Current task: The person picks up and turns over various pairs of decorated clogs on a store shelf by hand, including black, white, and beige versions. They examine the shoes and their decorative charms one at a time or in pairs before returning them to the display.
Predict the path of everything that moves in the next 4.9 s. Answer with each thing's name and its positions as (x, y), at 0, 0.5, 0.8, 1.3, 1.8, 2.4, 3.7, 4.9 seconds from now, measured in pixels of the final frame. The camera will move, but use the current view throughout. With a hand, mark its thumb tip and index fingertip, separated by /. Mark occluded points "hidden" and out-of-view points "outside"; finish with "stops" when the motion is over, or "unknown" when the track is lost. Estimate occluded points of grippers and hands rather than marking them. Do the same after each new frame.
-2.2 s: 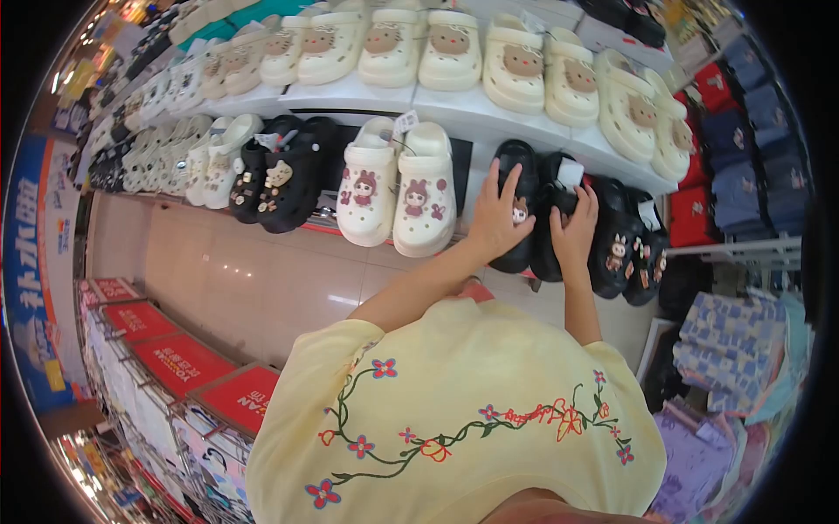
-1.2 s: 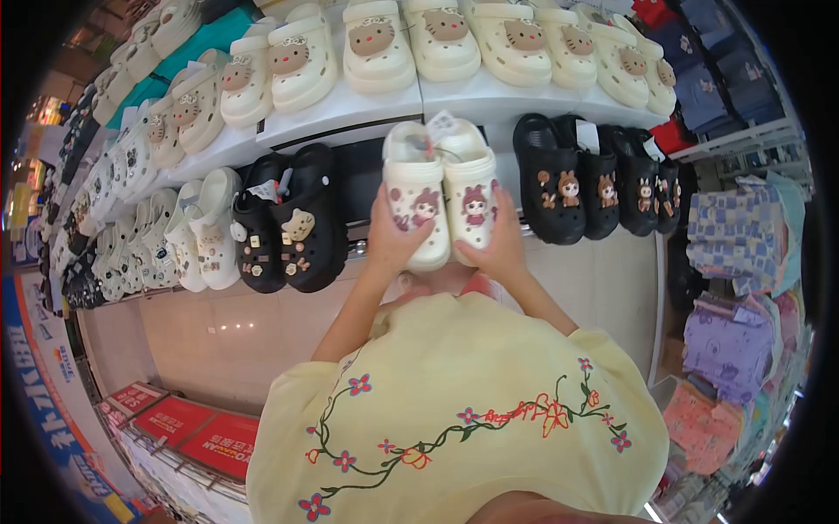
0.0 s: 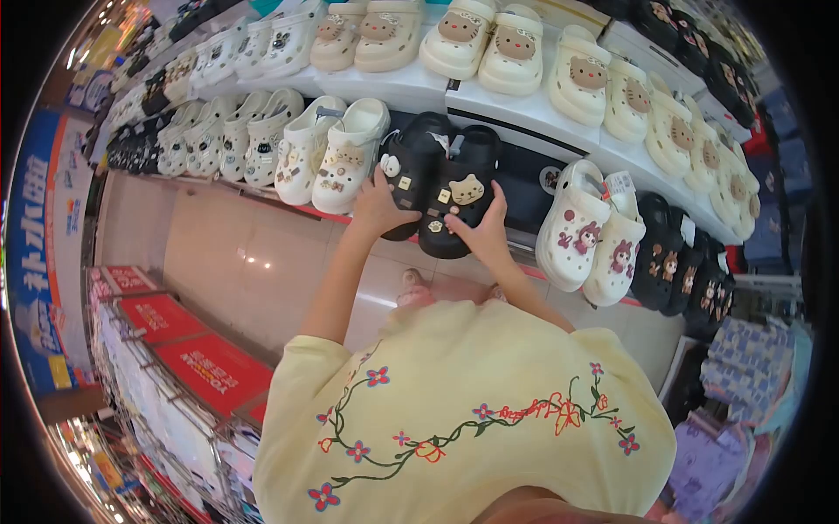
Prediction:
black clogs with cat charms: (439, 183) (452, 187) (479, 200) (490, 199) (478, 196) stops
cream clogs with cat charms: (329, 155) (329, 155) (329, 155) (329, 155) (329, 155) (330, 154) (367, 164) (366, 160)
left hand: (416, 218)/(376, 166) (415, 215)/(387, 167) (437, 224)/(415, 176) (452, 223)/(432, 181) (394, 207)/(379, 179) (307, 188)/(280, 148) (307, 155)/(314, 148) (282, 194)/(272, 163)
right hand: (449, 219)/(496, 183) (471, 200)/(508, 179) (504, 213)/(534, 195) (506, 210)/(544, 190) (489, 206)/(520, 176) (326, 185)/(370, 151) (387, 181)/(414, 178) (364, 197)/(390, 171)

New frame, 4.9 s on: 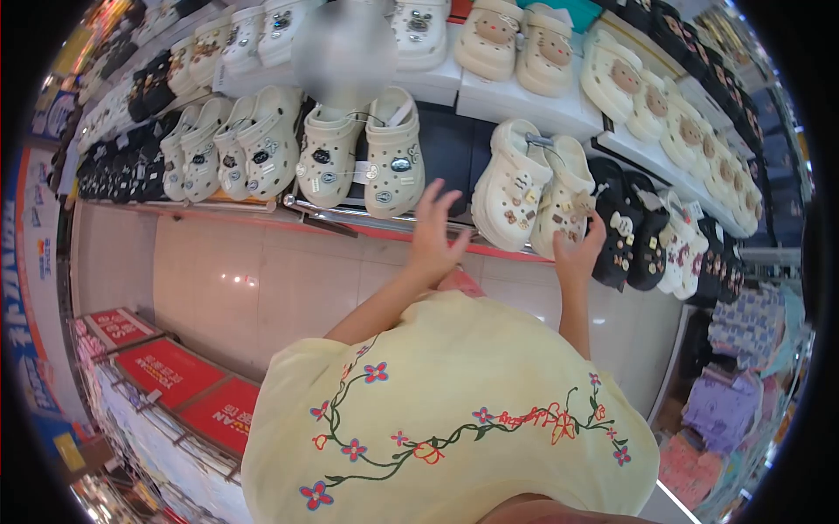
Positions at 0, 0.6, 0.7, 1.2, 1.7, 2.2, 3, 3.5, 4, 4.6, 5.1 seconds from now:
beige clogs with dark charms: (361, 152) (359, 148) (362, 147) (398, 156) (414, 157) (406, 156) stops
beige clogs with dark charms and blue-printed tag: (257, 145) (257, 145) (257, 145) (257, 145) (257, 145) (257, 145) (253, 142) (257, 144) (252, 142) (287, 144) (297, 142)
left hand: (466, 233)/(454, 192) (333, 177)/(295, 163) (327, 171)/(303, 160) (361, 186)/(347, 154) (374, 186)/(363, 163) (333, 189)/(323, 160) (241, 183)/(218, 162) (227, 173)/(240, 179) (233, 173)/(244, 175) (257, 176)/(268, 175) (271, 175)/(277, 174)
right hand: (558, 235)/(594, 213) (394, 202)/(428, 182) (391, 192)/(427, 185) (429, 192)/(446, 196) (449, 203)/(448, 203) (413, 221)/(450, 202) (260, 179)/(305, 151) (257, 165)/(303, 154) (249, 166)/(298, 143) (297, 166)/(335, 162) (294, 183)/(337, 169)

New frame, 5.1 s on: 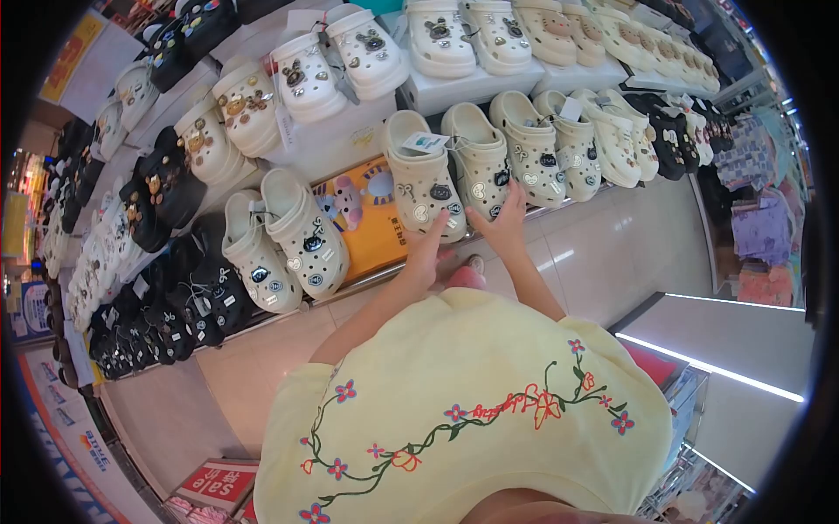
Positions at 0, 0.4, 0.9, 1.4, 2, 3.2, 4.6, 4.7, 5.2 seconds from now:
beige clogs with dark charms: (285, 240) (285, 240) (285, 240) (277, 245) (323, 226) (320, 229) (240, 273) stops
left hand: (444, 214)/(428, 215) (430, 221)/(421, 219) (360, 273)/(344, 253) (291, 286)/(243, 290) (329, 270)/(279, 268) (319, 277)/(302, 288) (252, 283)/(258, 281) (255, 281)/(260, 282) (263, 294)/(270, 292)
right hand: (471, 211)/(512, 179) (470, 211)/(509, 177) (415, 234)/(430, 194) (318, 252)/(331, 231) (373, 234)/(374, 228) (373, 241)/(369, 240) (316, 245)/(318, 248) (319, 242)/(320, 247) (321, 230)/(326, 199)

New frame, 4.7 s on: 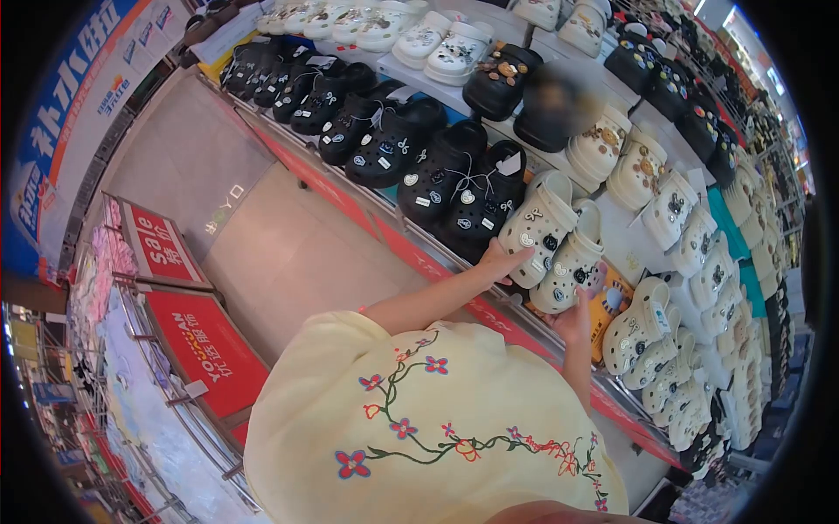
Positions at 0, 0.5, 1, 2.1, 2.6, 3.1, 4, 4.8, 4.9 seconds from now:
left hand: (531, 249)/(508, 244) (514, 257)/(495, 254) (361, 268)/(360, 266) (228, 122)/(233, 122) (234, 87)/(242, 90) (234, 84)/(240, 87) (231, 88)/(237, 99) (258, 99)/(266, 92) (263, 103)/(272, 97)
right hand: (579, 286)/(561, 282) (582, 280)/(598, 268) (425, 232)/(425, 203) (262, 66)/(268, 46) (272, 68)/(277, 57) (272, 66)/(274, 58) (271, 67)/(277, 57) (314, 79)/(323, 70) (317, 78)/(323, 70)

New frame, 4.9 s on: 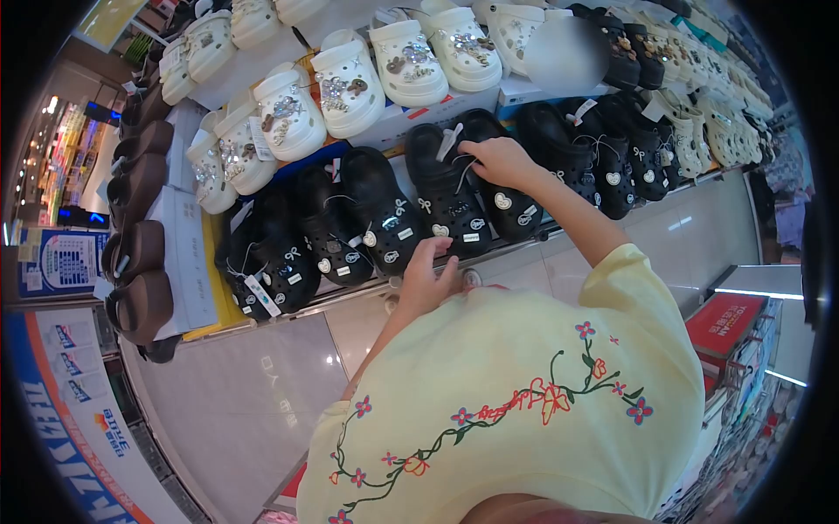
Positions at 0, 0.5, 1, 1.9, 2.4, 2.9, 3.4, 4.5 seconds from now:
left hand: (454, 260)/(447, 243) (484, 264)/(485, 251) (497, 272)/(501, 261) (505, 285)/(512, 276) (611, 235)/(619, 227) (635, 193)/(639, 176) (654, 171)/(658, 158) (717, 149)/(718, 135)
right hand: (475, 166)/(465, 152) (468, 154)/(467, 146) (609, 161)/(635, 148) (619, 166)/(641, 149) (668, 147)/(672, 140) (659, 148)/(670, 130) (716, 143)/(717, 140) (697, 130)/(692, 126)

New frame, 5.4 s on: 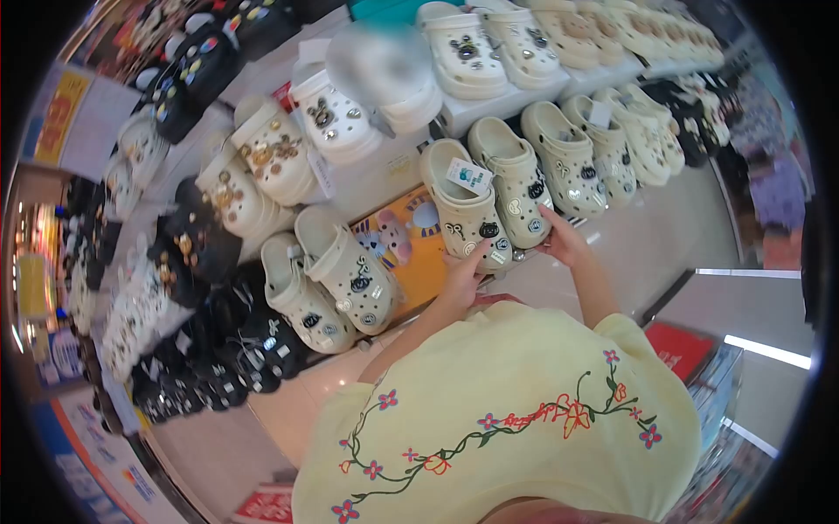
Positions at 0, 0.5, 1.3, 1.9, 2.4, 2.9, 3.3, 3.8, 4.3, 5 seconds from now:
beige clogs with dark charms: (579, 153) (579, 153) (579, 153) (579, 153) (579, 153) (586, 154) (565, 170) (527, 178) (533, 177) (523, 179)
beige clogs with dark charms and blue-printed tag: (486, 193) (466, 207) (424, 223) stops
left hand: (486, 243)/(468, 236) (454, 263)/(436, 264) (422, 284)/(420, 277) (423, 307)/(421, 301) (549, 249)/(529, 227) (589, 183)/(552, 195) (569, 203)/(550, 210) (532, 223)/(503, 239) (540, 241)/(516, 245) (464, 206)/(441, 200)
right hand: (539, 208)/(530, 213) (511, 223)/(522, 210) (469, 243)/(480, 229) (498, 250)/(499, 252) (624, 184)/(629, 181) (630, 170)/(622, 170) (612, 190)/(604, 180) (575, 198)/(567, 192) (580, 189)/(579, 172) (553, 183)/(565, 149)

